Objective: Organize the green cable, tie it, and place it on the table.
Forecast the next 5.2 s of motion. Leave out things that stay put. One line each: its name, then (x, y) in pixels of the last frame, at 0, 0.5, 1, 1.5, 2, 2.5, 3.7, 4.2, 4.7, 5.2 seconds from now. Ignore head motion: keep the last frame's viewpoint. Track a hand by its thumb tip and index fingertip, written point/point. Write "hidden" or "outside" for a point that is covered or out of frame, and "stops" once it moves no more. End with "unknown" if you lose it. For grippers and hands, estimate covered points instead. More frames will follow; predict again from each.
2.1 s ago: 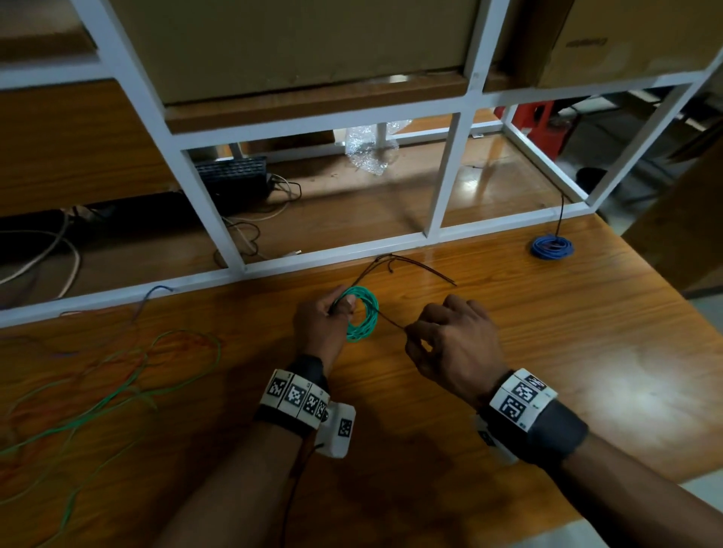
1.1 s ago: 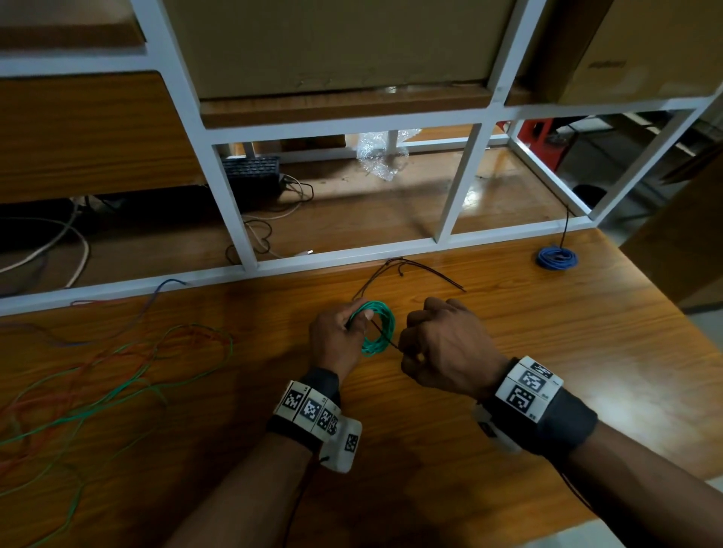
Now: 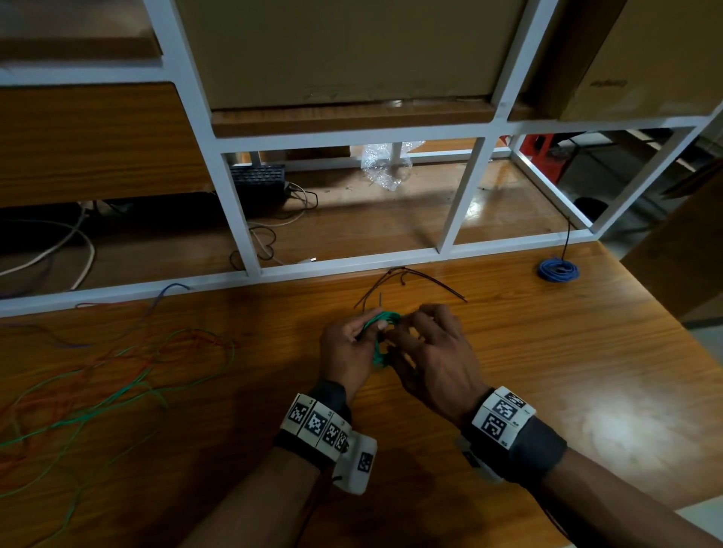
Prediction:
coiled green cable: (382, 336) (378, 326) (362, 319) (368, 323) (372, 321) (376, 321) (382, 326) (393, 352) (399, 363) (384, 377)
black cable tie: (381, 316) (374, 345) (358, 329) (371, 307) (371, 305) (376, 303) (385, 302) (409, 294) (396, 313) (390, 318)
left hand: (378, 322)/(379, 306) (365, 308)/(361, 293) (352, 303)/(334, 285) (356, 311)/(352, 293) (359, 307)/(356, 289) (365, 305)/(364, 287) (369, 311)/(375, 289) (391, 327)/(400, 310) (404, 335)/(402, 325) (384, 353)/(386, 340)
right hand: (395, 354)/(394, 329) (398, 341)/(409, 335) (374, 335)/(380, 331) (382, 291)/(383, 283) (381, 291)/(383, 282) (390, 289)/(388, 279) (390, 291)/(385, 288) (417, 246)/(420, 258) (396, 264)/(400, 277) (407, 284)/(410, 282)

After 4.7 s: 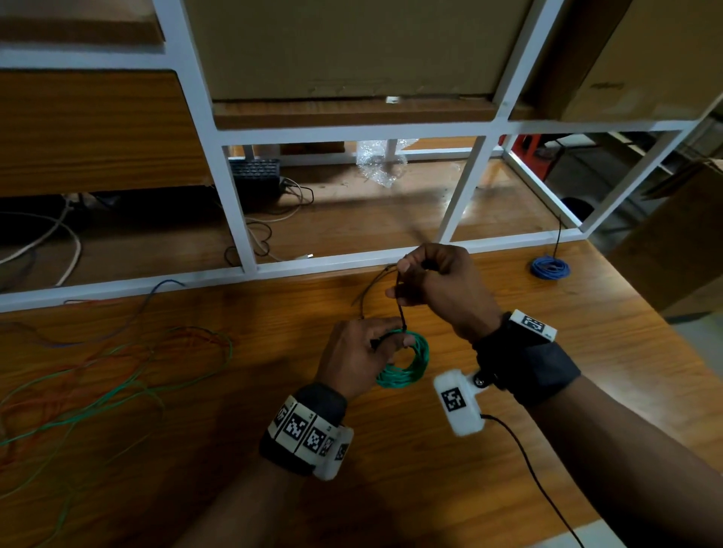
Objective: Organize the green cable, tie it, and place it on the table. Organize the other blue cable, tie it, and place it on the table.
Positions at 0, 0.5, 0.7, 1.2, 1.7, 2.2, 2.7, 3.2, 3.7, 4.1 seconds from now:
coiled green cable: (403, 359) (387, 373) (388, 376) (422, 361) (558, 300) (586, 279) hidden hidden hidden hidden
black cable tie: (401, 310) (394, 314) (397, 319) (409, 321) (562, 272) (613, 267) hidden hidden hidden hidden
left hand: (408, 331)/(406, 322) (387, 349)/(389, 336) (389, 349)/(386, 338) (416, 333)/(411, 328) (561, 291)/(520, 278) (484, 306)/(478, 305) (345, 356)/(350, 359) outside outside (101, 532)/(109, 534)
right hand: (402, 261)/(405, 274) (411, 281)/(414, 278) (415, 274)/(415, 277) (449, 270)/(446, 280) (584, 296)/(574, 303) (598, 279)/(593, 298) (416, 341)/(410, 344) (71, 532)/(70, 530) (118, 514)/(112, 519) (166, 435)/(204, 404)

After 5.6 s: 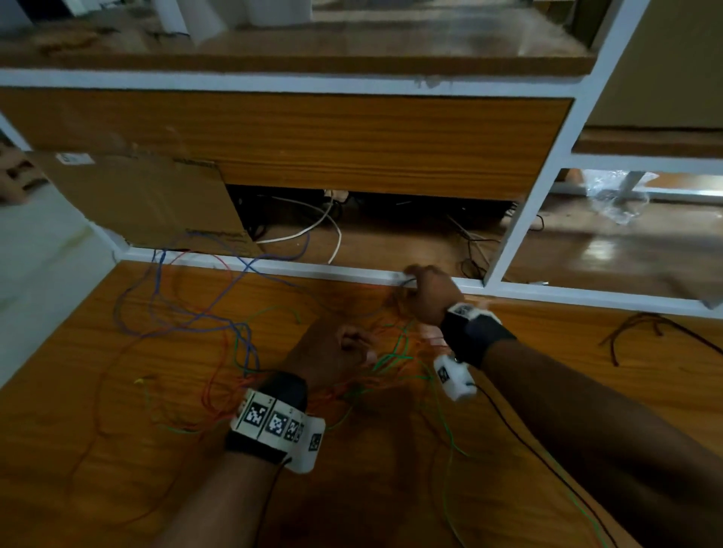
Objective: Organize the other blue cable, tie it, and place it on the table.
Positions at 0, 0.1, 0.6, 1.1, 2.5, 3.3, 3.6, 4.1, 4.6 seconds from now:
long loose blue cable: (209, 319) (214, 314) (400, 252) (439, 323) (468, 275) (433, 265) (441, 240) (430, 252) (429, 235)
left hand: (374, 355)/(375, 344) (371, 351)/(371, 342) (384, 299)/(382, 280) (425, 331)/(428, 317) (399, 296)/(401, 303) (403, 286)/(405, 288) (378, 273)/(373, 270) (445, 256)/(442, 253) (422, 264)/(407, 273)
right hand: (399, 297)/(406, 274) (418, 280)/(435, 262) (432, 263)/(427, 267) (544, 357)/(575, 296) (621, 302)/(607, 313) (542, 248)/(526, 265) (600, 214)/(579, 218) (471, 264)/(469, 275) (512, 244)/(506, 243)

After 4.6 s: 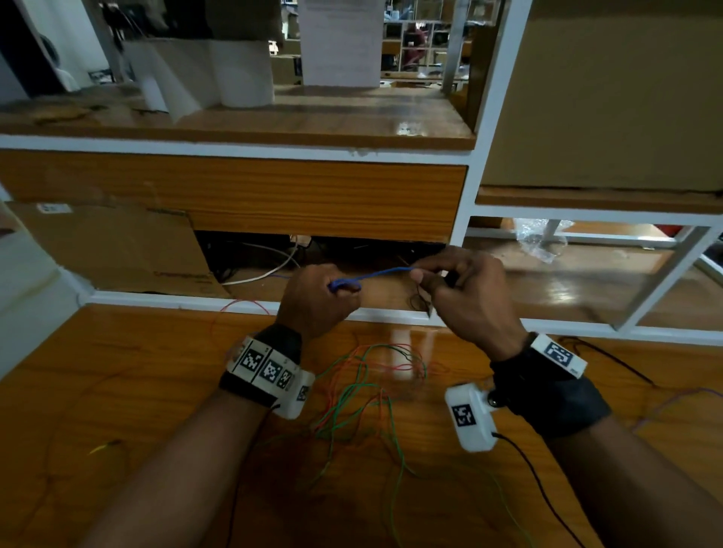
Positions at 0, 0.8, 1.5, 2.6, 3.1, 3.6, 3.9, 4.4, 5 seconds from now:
long loose blue cable: (378, 273) (384, 284) (387, 298) (381, 317) (366, 292) (369, 318) (372, 324) (370, 297) (371, 308)
left hand: (355, 291)/(345, 300) (383, 287)/(406, 291) (352, 278)/(354, 279) (365, 315)/(372, 309) (377, 332)/(366, 311) (361, 286)/(355, 291) (348, 306)/(344, 308) (393, 327)/(395, 316) (389, 339)/(381, 355)
right hand: (417, 271)/(413, 271) (431, 303)/(425, 295) (460, 336)/(456, 332) (406, 321)/(393, 324) (393, 310)/(383, 322) (400, 334)/(380, 322) (410, 312)/(398, 310) (410, 294)/(404, 295) (410, 321)/(410, 325)

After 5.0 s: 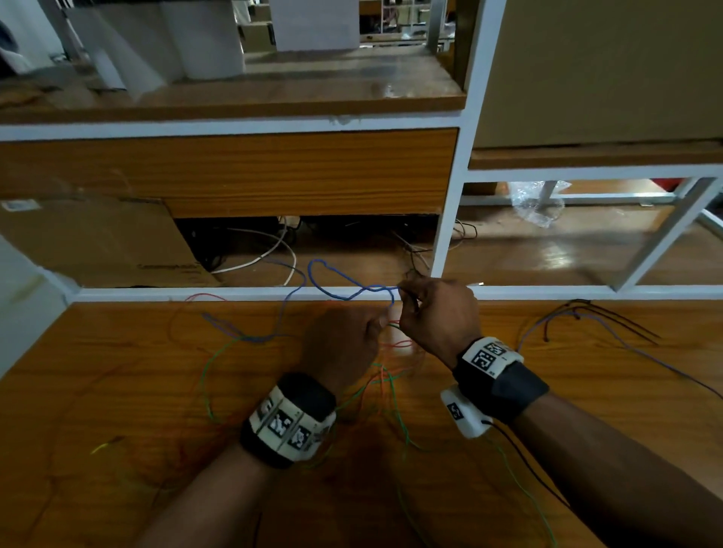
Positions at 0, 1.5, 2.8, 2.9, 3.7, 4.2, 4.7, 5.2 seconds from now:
long loose blue cable: (364, 288) (375, 315) (383, 333) (386, 334) (396, 349) (383, 365) (387, 369) (417, 380)
left hand: (385, 319)/(377, 336) (365, 321)/(355, 299) (372, 317)/(378, 314) (377, 315)/(387, 314) (361, 331)/(379, 320) (359, 366)/(368, 362) (318, 361)/(315, 356) (392, 425)/(399, 418)
right hand: (406, 299)/(406, 302) (405, 321)/(399, 309) (390, 343)/(393, 354) (388, 333)/(390, 347) (399, 359)/(390, 358) (410, 371)/(400, 366) (465, 367)/(451, 361) (469, 363)/(451, 359)

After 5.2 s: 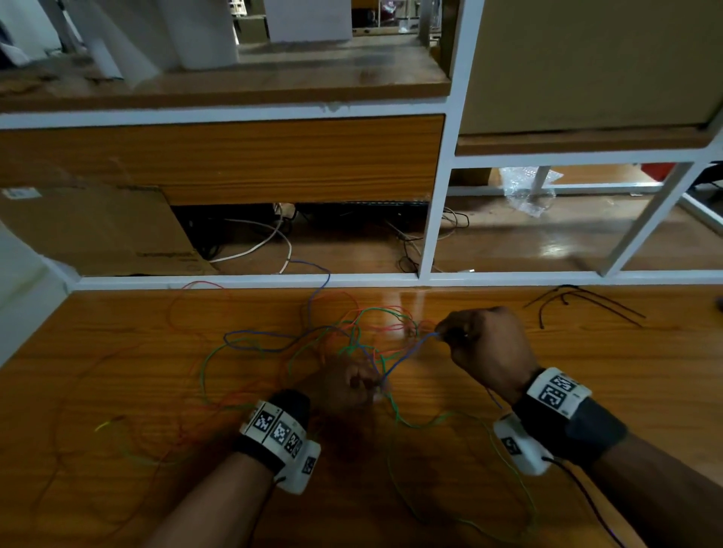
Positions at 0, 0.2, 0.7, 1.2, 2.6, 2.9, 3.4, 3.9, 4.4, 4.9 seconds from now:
long loose blue cable: (404, 356) (409, 350) (396, 344) (425, 339) (486, 264) (466, 277) (464, 268) (439, 231) (486, 328) (572, 302)
left hand: (381, 399)/(387, 392) (353, 381)/(357, 372) (390, 343)/(397, 333) (388, 338)/(382, 327) (385, 286)/(386, 295) (401, 302)/(397, 308) (394, 288)/(386, 294) (398, 228)/(421, 255) (444, 238)/(467, 263) (540, 297)/(520, 311)
right hand: (454, 338)/(436, 335) (478, 336)/(463, 330) (401, 352)/(407, 368) (460, 356)/(456, 358) (594, 235)/(593, 263) (552, 305)/(556, 275) (548, 260)/(548, 276) (542, 278)/(531, 283) (503, 346)/(491, 385) (621, 301)/(591, 330)

